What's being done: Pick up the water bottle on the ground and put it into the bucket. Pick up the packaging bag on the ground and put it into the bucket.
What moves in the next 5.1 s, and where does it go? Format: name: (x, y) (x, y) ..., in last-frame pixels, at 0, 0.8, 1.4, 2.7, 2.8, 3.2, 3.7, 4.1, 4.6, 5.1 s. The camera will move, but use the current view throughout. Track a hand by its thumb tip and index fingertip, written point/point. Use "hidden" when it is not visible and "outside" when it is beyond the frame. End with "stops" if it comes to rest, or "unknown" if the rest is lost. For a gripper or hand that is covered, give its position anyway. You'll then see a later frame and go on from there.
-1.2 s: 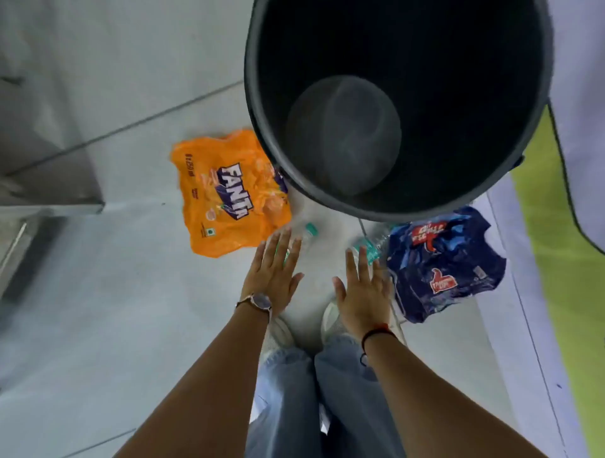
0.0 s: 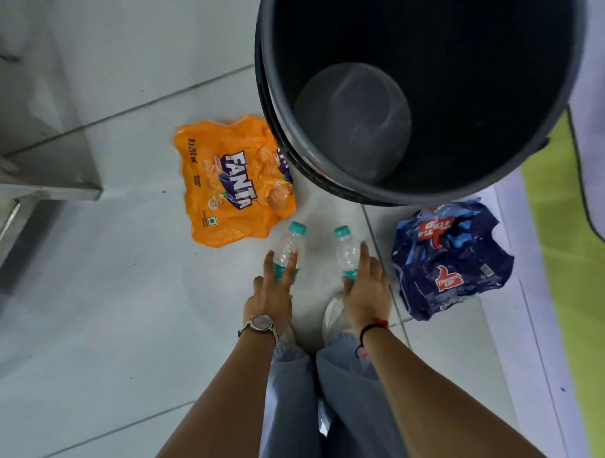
small clear water bottle with teal cap: (288, 251) outside (339, 63) (343, 137) stops
small clear water bottle with teal cap: (348, 253) (429, 87) (410, 82) (397, 109) stops
blue Thums Up packaging bag: (451, 257) (451, 257) (451, 257) (451, 257) (451, 257) (428, 258) (303, 288) (198, 175) (230, 166) (187, 182)
orange Fanta packaging bag: (235, 180) (235, 180) (235, 180) (235, 180) (235, 180) (235, 180) (235, 180) (235, 180) (235, 180) (210, 266)
left hand: (287, 296)/(289, 247) (246, 15)/outside (371, 51)/outside (418, 256)/(445, 230) (414, 250)/(434, 222) (397, 252)/(388, 226) (263, 310)/(246, 279) (168, 231)/(142, 209) (189, 201)/(194, 205) (164, 220)/(176, 252)
right hand: (347, 275)/(366, 241) (455, 86)/outside (426, 64)/outside (445, 287)/(462, 280) (443, 289)/(457, 284) (435, 292)/(434, 292) (338, 314)/(356, 295) (240, 197)/(262, 164) (255, 202)/(268, 177) (236, 220)/(242, 189)

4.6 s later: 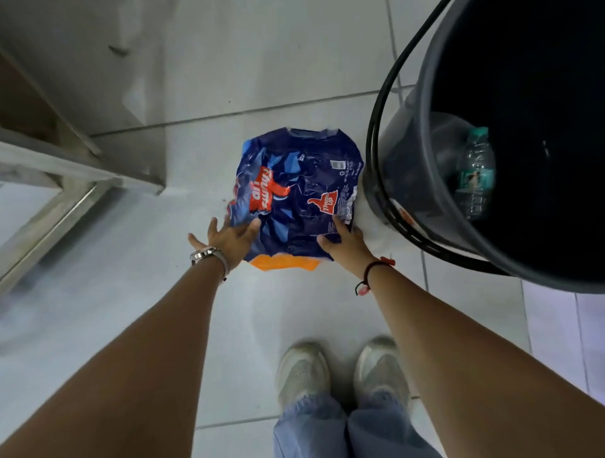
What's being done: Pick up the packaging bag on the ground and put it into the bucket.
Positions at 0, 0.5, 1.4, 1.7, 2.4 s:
blue Thums Up packaging bag: (297, 194) (263, 205) outside outside (481, 133)
orange Fanta packaging bag: (285, 261) (268, 293) (598, 215) (513, 236) (427, 231)
left hand: (254, 221)/(253, 224) (235, 237)/(235, 271) (599, 103)/outside (503, 165)/(586, 37) (414, 202)/(442, 150)
right hand: (317, 235)/(331, 212) (307, 253)/(317, 223) outside (586, 181)/(596, 156) (460, 204)/(470, 168)

